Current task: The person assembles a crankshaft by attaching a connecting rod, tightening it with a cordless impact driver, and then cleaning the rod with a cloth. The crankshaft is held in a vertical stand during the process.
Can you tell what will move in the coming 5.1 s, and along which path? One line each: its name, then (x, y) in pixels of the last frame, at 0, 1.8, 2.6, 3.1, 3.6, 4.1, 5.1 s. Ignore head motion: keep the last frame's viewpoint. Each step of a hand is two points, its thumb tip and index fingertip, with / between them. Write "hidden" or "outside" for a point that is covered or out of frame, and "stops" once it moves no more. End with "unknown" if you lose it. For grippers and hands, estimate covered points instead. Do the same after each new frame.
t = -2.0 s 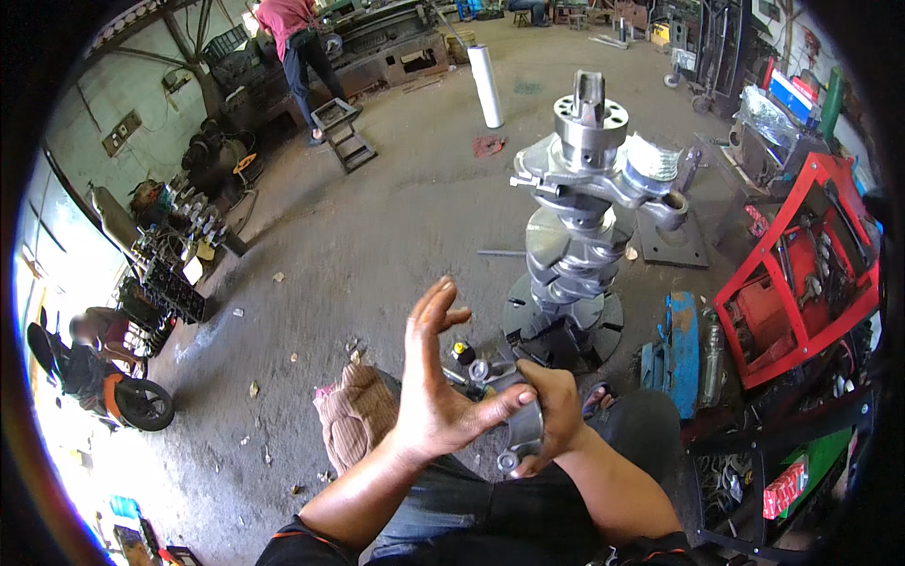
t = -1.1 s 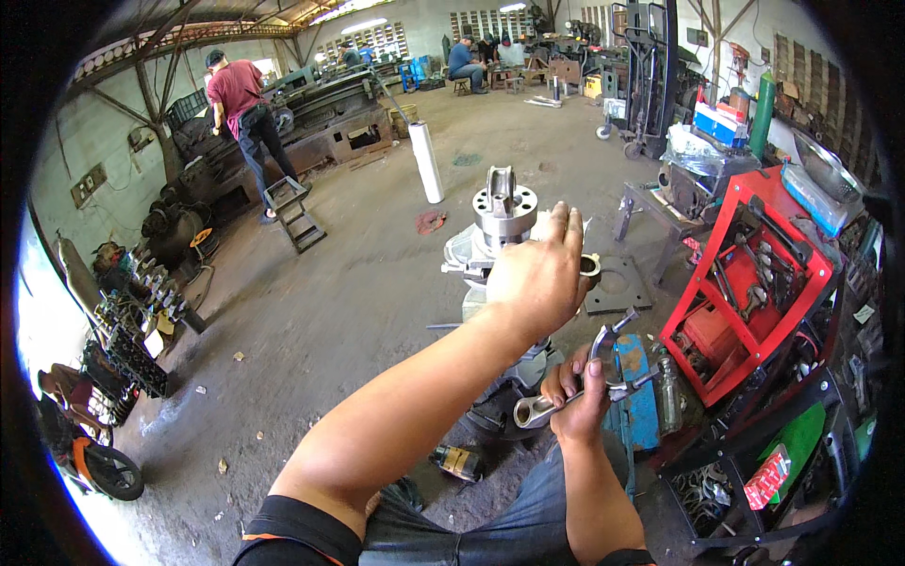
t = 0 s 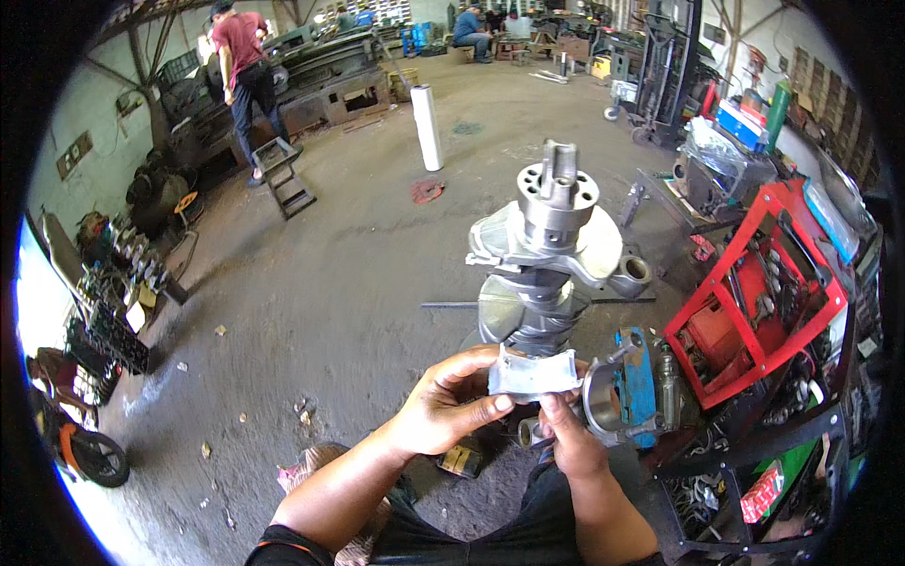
steel connecting rod with cap and bolts: (583, 410) (564, 427) (570, 412) (577, 406) (576, 402) (580, 409) (552, 435)
plastic-wrapped stack of bearing shells: (534, 374) (526, 415) (509, 366) (522, 367) (513, 383) stops
left hand: (506, 408)/(520, 357) (504, 400)/(504, 386) (481, 359)/(472, 360) (495, 369)/(496, 358) (488, 383)/(491, 367) (493, 379)/(498, 374) (508, 422)/(511, 393)
right hand: (538, 396)/(547, 369) (567, 382)/(531, 398) (539, 410)/(546, 366) (546, 385)/(565, 356) (531, 397)/(556, 366) (544, 404)/(559, 357) (574, 365)/(532, 375)

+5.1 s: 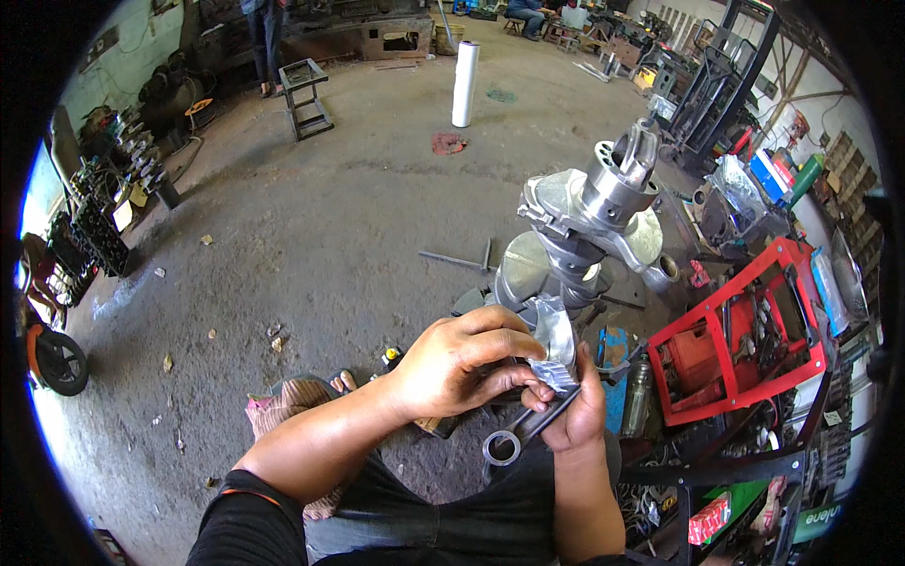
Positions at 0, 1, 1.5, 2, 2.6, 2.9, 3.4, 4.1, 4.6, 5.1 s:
steel connecting rod with cap and bolts: (554, 408) (556, 405) (566, 395) (570, 394) (575, 402) (574, 401) (577, 396) (544, 557) (626, 516) (542, 373)
plastic-wrapped stack of bearing shells: (553, 348) (549, 347) (523, 361) (521, 378) (528, 396) (519, 380) (522, 373) (506, 557) stops
single half-round bearing shell: hidden hidden hidden hidden hidden (506, 369) (465, 268) (503, 326) (508, 334) (477, 290)
left hand: (526, 384)/(539, 354) (536, 386)/(530, 354) (493, 341)/(514, 327) (515, 361)/(531, 336) (528, 378)/(538, 356) (514, 348)/(510, 335) (435, 255)/(425, 250) (486, 303)/(479, 297) (501, 339)/(510, 327) (450, 289)/(454, 269)
right hand: (589, 343)/(549, 343) (588, 351)/(551, 340) (548, 368)/(551, 343) (544, 375)/(542, 352) (566, 390)/(548, 358) (532, 408)/(538, 358) (539, 393)/(541, 352) outside/(541, 540) (577, 513)/(619, 482) (499, 369)/(513, 333)

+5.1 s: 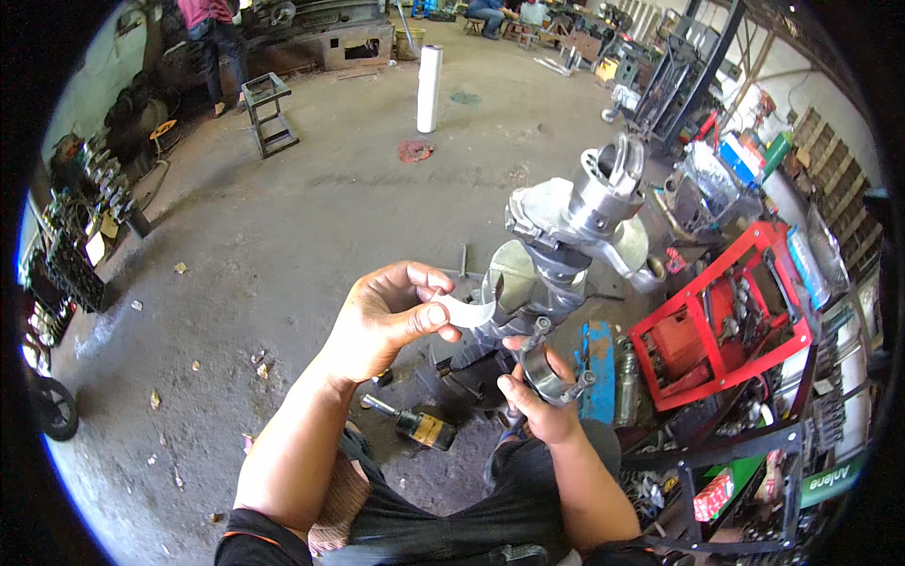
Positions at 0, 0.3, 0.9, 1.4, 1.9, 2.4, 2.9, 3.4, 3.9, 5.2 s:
steel connecting rod with cap and bolts: (542, 382) (549, 395) (533, 402) (540, 413) (536, 415) (534, 414) (534, 414) (534, 416) (536, 419) (551, 425)
single half-round bearing shell: (474, 311) (508, 323) (511, 315) (523, 412) hidden hidden hidden hidden hidden hidden
left hand: (448, 315)/(447, 291) (458, 351)/(448, 333) (473, 335)/(473, 327) (511, 416)/(513, 407) (511, 428)/(520, 420) (510, 422)/(516, 415) (506, 427)/(518, 421) (498, 433)/(519, 425) (503, 440)/(523, 427) (530, 445)/(551, 417)
right hand: (498, 383)/(508, 346) (510, 411)/(519, 375) (509, 425)/(497, 375) (538, 472)/(490, 384) (516, 470)/(485, 384) (514, 469)/(483, 381) (515, 470)/(482, 382) (516, 475)/(483, 388) (521, 480)/(487, 391) (549, 473)/(545, 365)

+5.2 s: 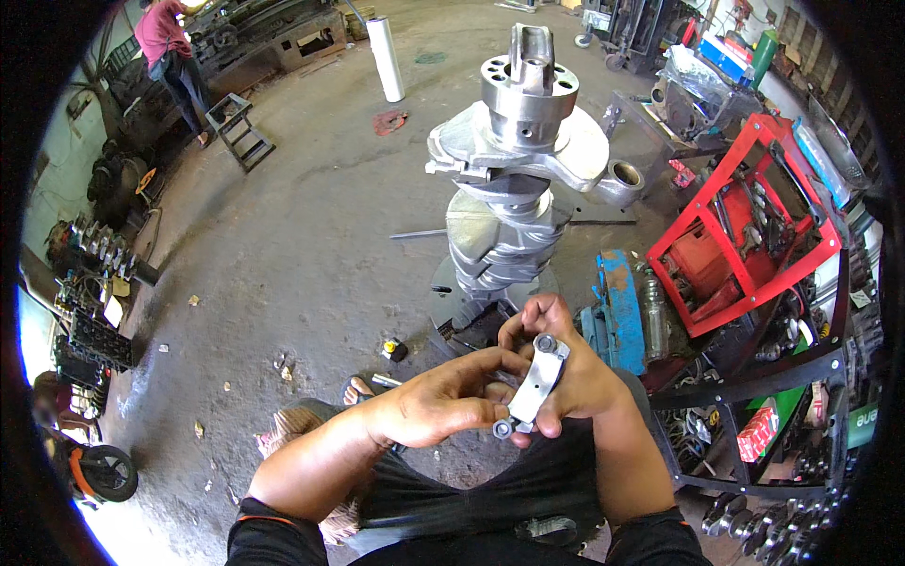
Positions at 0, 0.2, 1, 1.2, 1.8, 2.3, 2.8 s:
steel connecting rod with cap and bolts: (532, 385) (530, 376) (509, 330) (510, 330) (513, 330) (506, 318) (509, 326)
left hand: (504, 413)/(534, 374) (498, 394)/(526, 364) (492, 346)/(503, 329) (494, 347)/(502, 325) (495, 354)/(500, 325) (487, 339)/(491, 311) (491, 353)/(499, 313)
right hand: (532, 443)/(522, 314) (544, 421)/(526, 318) (512, 355)/(502, 300) (513, 355)/(504, 298) (512, 367)/(511, 287) (513, 349)/(510, 296) (508, 361)/(507, 285)

